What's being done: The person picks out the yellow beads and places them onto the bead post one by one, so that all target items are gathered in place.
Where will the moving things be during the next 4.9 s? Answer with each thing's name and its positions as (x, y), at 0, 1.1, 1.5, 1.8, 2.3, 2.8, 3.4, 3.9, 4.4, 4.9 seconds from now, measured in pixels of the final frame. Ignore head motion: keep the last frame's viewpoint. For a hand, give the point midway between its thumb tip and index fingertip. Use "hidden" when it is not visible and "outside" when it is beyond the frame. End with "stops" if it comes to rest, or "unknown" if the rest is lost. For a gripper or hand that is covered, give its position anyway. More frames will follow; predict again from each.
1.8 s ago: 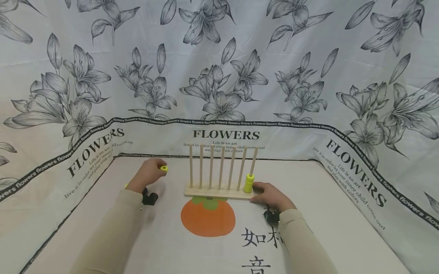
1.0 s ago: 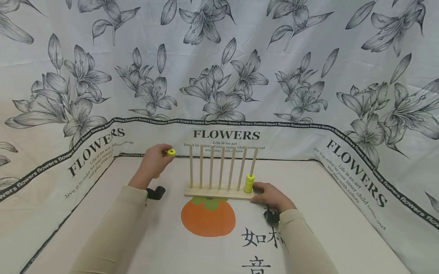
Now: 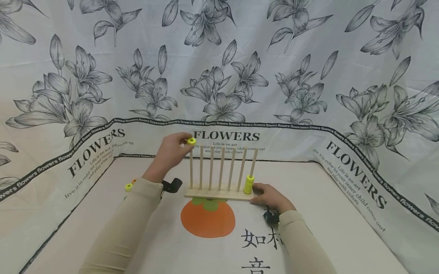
yellow bead: (192, 141) (218, 138) (228, 139) (234, 141) (243, 143) (249, 143) (256, 144) (257, 145) (257, 148) (251, 174)
left hand: (201, 141) (227, 138) (237, 140) (242, 142) (251, 144) (258, 144) (264, 145) (265, 145) (265, 147) (262, 147)

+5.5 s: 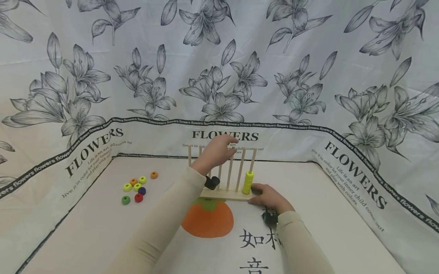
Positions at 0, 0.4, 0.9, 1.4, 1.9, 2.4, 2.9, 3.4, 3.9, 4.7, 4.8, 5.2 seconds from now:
left hand: (244, 146) (228, 145) (209, 144) (193, 146) (179, 154) (167, 161) (156, 171) (152, 179) (146, 183) (144, 187) stops

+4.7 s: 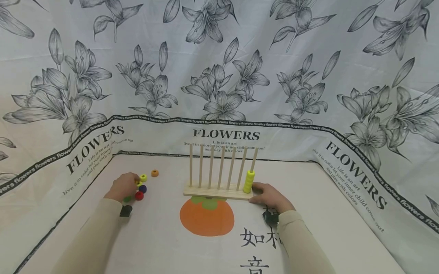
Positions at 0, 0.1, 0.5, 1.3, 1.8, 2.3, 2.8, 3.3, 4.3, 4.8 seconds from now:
yellow bead: (139, 183) (139, 183) (140, 183) (141, 179) (143, 174) (150, 170) (157, 167) (164, 162) (177, 154) (187, 150)
left hand: (145, 186) (146, 185) (148, 185) (149, 182) (153, 174) (159, 171) (166, 167) (173, 163) (187, 155) (197, 151)

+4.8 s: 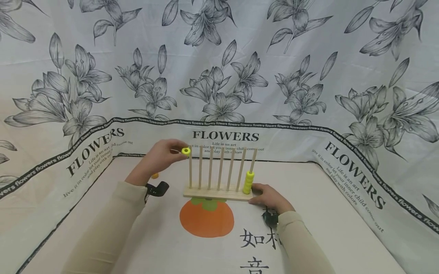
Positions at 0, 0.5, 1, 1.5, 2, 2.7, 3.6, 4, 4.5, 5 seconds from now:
yellow bead: (186, 151) (197, 148) (208, 148) (216, 147) (224, 145) (239, 143) (250, 144) (254, 144) (255, 145) (256, 148)
left hand: (196, 153) (207, 149) (217, 149) (225, 148) (233, 146) (248, 144) (259, 145) (262, 146) stops

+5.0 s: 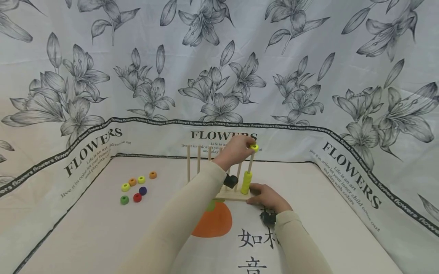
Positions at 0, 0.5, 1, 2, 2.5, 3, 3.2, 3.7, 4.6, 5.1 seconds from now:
yellow bead: (254, 148) (254, 149) (249, 170) stops
left hand: (262, 148) (262, 149) (259, 148) (235, 143) (219, 141) (199, 144) (193, 145) (181, 149) (165, 159) (155, 168)

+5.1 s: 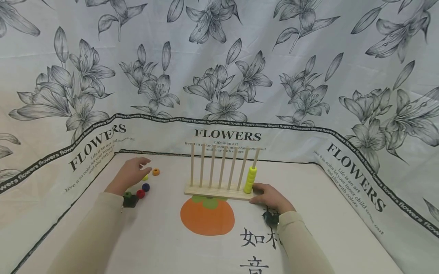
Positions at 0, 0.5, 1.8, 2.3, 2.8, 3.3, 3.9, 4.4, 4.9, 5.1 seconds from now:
yellow bead: hidden hidden (131, 182) (131, 181) (130, 178) (136, 172) (145, 167) (153, 162) (163, 158) (167, 156)
left hand: (159, 165) (150, 172) (138, 183) (136, 183) (138, 180) (146, 173) (156, 167) (163, 162) (172, 159) (176, 157)

